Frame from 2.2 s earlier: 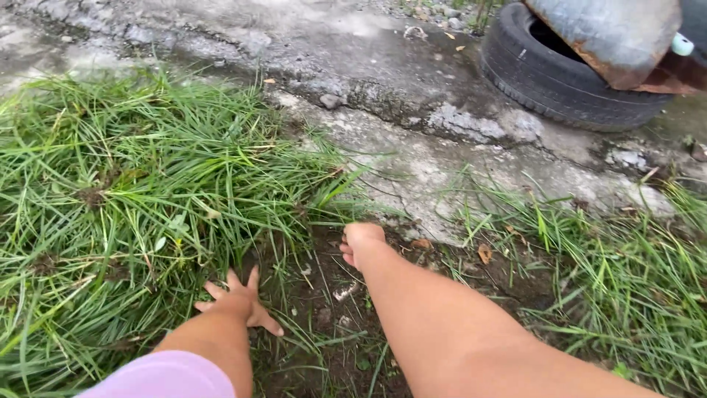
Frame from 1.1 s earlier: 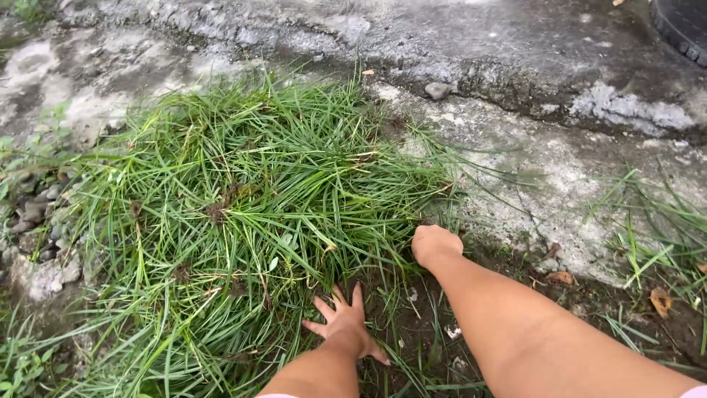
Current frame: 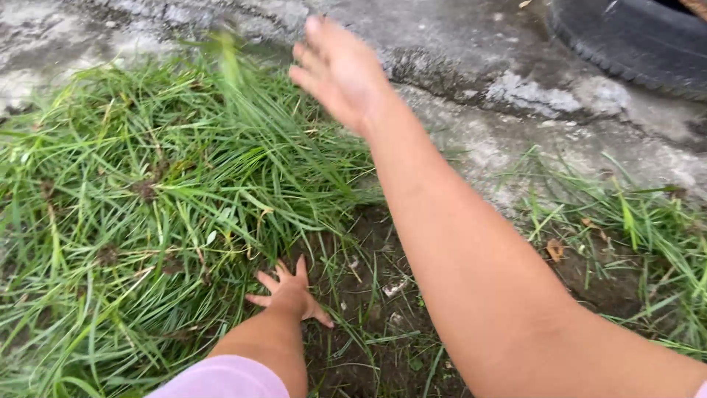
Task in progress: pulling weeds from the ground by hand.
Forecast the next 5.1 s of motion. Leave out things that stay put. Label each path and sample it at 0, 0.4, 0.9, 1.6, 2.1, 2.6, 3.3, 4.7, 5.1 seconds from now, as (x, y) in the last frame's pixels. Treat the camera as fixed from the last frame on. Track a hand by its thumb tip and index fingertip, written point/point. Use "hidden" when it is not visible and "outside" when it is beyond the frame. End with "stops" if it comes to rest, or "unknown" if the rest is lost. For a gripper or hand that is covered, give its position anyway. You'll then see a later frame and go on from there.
grass clump with brown root ball: hidden (314, 212) (320, 178) (312, 216) (325, 215) (333, 218) (358, 176) (226, 139) (259, 168)
right hand: (311, 54)/(312, 56) (310, 230)/(328, 218) (338, 164)/(346, 169) (303, 258)/(301, 250) (318, 239)/(321, 244) (322, 250)/(322, 248) (403, 177)/(401, 177) (259, 87)/(245, 18) (400, 259)/(410, 264)

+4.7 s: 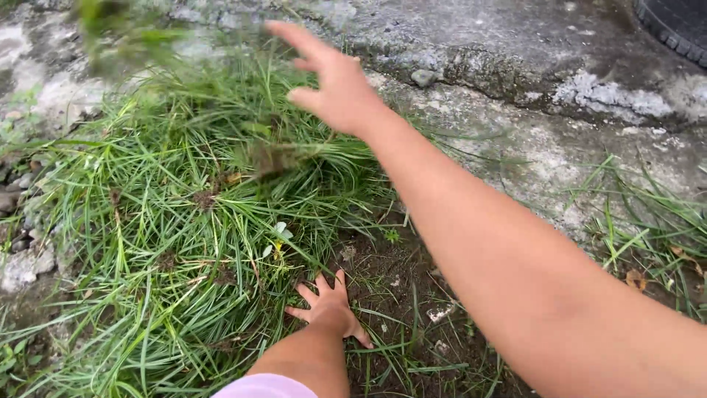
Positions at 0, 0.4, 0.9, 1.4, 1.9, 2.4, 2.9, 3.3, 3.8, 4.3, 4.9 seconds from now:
grass clump with brown root ball: (271, 149) (302, 177) stops
small bunch of weed sprigs: hidden (451, 227) (446, 218) (478, 214) (412, 226) (439, 199) (493, 229) (475, 235) (479, 224) (541, 220) (468, 335)
left hand: (368, 348)/(335, 268) (375, 350)/(341, 269) (377, 345)/(341, 266) (383, 347)/(347, 268) (382, 348)/(346, 268) (380, 347)/(344, 267) (385, 347)/(347, 267) (386, 348)/(348, 268) (382, 344)/(345, 266) (381, 343)/(343, 264) (388, 351)/(350, 271)
right hand: (303, 95)/(288, 20) (454, 271)/(466, 278) (456, 230)/(455, 222) (472, 200)/(472, 212) (403, 246)/(396, 225) (436, 206)/(440, 204) (496, 233)/(488, 223) (458, 246)/(476, 229) (485, 213)/(487, 219) (541, 211)/(544, 218) (458, 334)/(460, 332)

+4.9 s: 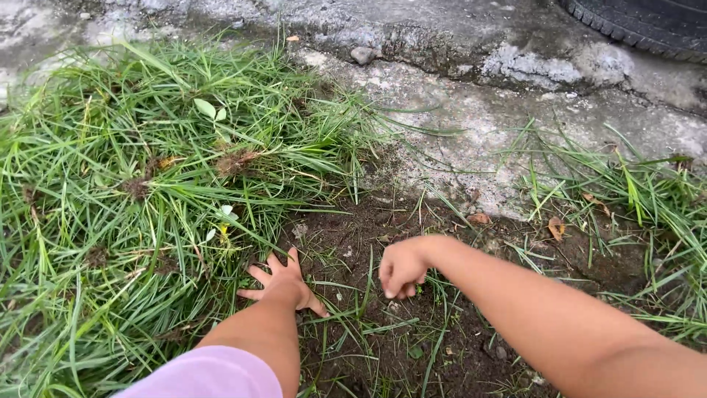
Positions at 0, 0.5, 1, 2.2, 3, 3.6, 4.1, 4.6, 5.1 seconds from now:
small bunch of weed sprigs: (400, 290) (446, 214) (416, 229) (209, 40) hidden hidden hidden hidden hidden
left hand: (330, 315)/(291, 246) (330, 317)/(291, 245) (330, 316)/(291, 246) (328, 315)/(289, 246) (327, 321)/(287, 249) (251, 307)/(244, 314) (326, 314)/(301, 273) (320, 305)/(308, 305) (344, 330)/(335, 321)
right hand: (392, 291)/(395, 290) (441, 217)/(447, 215) (430, 238)/(429, 233) (314, 88)/(324, 37) (359, 320)/(363, 311) (347, 206)/(364, 170) (345, 223)/(343, 186) (371, 235)/(364, 203) (365, 243)/(354, 215)

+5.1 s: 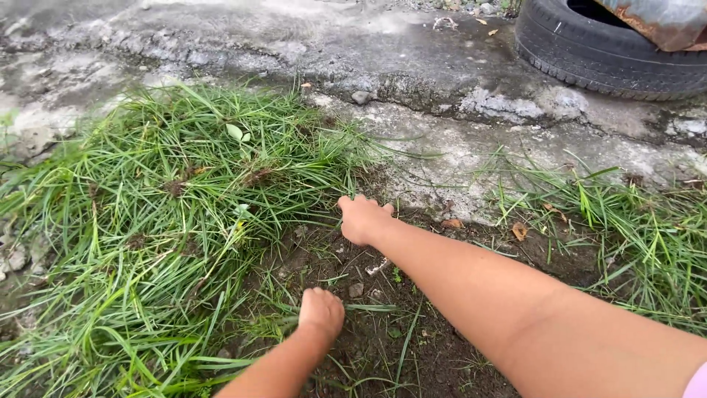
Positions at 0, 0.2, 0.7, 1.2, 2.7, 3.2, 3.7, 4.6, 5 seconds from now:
small weed tuft with soil: (315, 290) (332, 286) (271, 267) hidden hidden hidden hidden hidden hidden
left hand: (334, 316)/(327, 310) (328, 294)/(325, 297) (257, 267)/(267, 278) (303, 318)/(273, 273) (282, 293)/(287, 262) (262, 295)/(264, 296) (277, 302)/(273, 299) (301, 259)/(314, 238) (295, 268)/(295, 267)
right hand: (350, 227)/(343, 207) (349, 226)/(341, 206) (345, 225)/(336, 205) (329, 226)/(326, 195) (333, 219)/(333, 190) (331, 191)/(337, 193) (359, 191)/(358, 193) (354, 199)/(353, 204) (359, 205)/(359, 209)

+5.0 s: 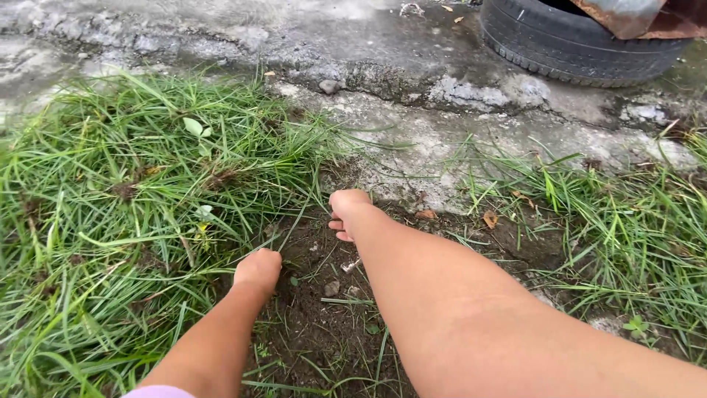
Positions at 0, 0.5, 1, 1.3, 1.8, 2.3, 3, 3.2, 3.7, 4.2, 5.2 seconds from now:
handful of long grass blades: hidden hidden (267, 253) (267, 245) (287, 245) (272, 236) (251, 169) (249, 141) hidden hidden hidden
left hand: (271, 270)/(271, 269) (187, 191)/(173, 181) (283, 274)/(282, 275) (272, 247)/(269, 250) (292, 268)/(289, 268) (272, 227)/(261, 229) (220, 174)/(213, 175) (269, 173)/(241, 159) (295, 220)/(288, 220) (268, 268)/(261, 242) (237, 295)/(249, 302)
right hand: (334, 201)/(335, 206) (330, 206)/(331, 208) (333, 206)/(336, 211) (331, 209)/(333, 211) (333, 208)/(334, 212) (340, 210)/(342, 215) (344, 216)/(345, 221) (349, 216)/(350, 219) (357, 218)/(358, 227) (339, 214)/(339, 218) (337, 210)/(339, 219)

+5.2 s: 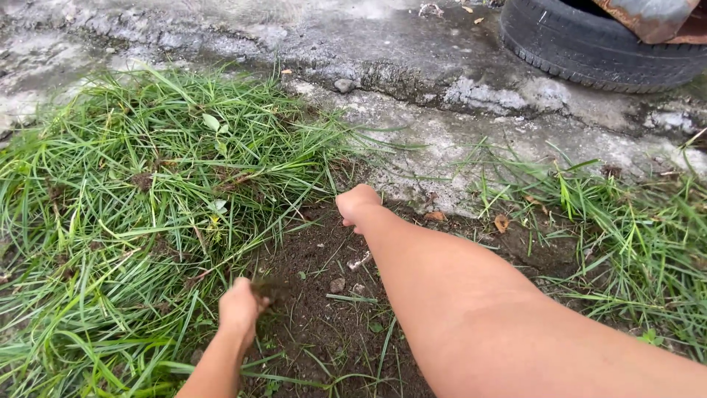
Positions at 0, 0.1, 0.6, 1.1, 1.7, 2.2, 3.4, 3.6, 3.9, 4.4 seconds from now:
small weed bunch with muddy roots: (263, 290) (234, 265) (263, 293) (268, 310) (222, 305) (186, 257) hidden hidden hidden hidden
left hand: (247, 283)/(258, 291) (213, 257)/(229, 267) (262, 289)/(249, 281) (257, 308)/(262, 306) (227, 325)/(228, 320) (194, 265)/(193, 259) (227, 309)/(229, 310) (229, 275)/(221, 283) (238, 255)/(207, 242) (249, 305)/(254, 301)
right hand: (346, 203)/(348, 212) (344, 203)/(347, 211) (339, 203)/(342, 210) (335, 204)/(339, 210) (336, 205)/(339, 211) (335, 203)/(339, 209) (297, 198)/(303, 207) stops

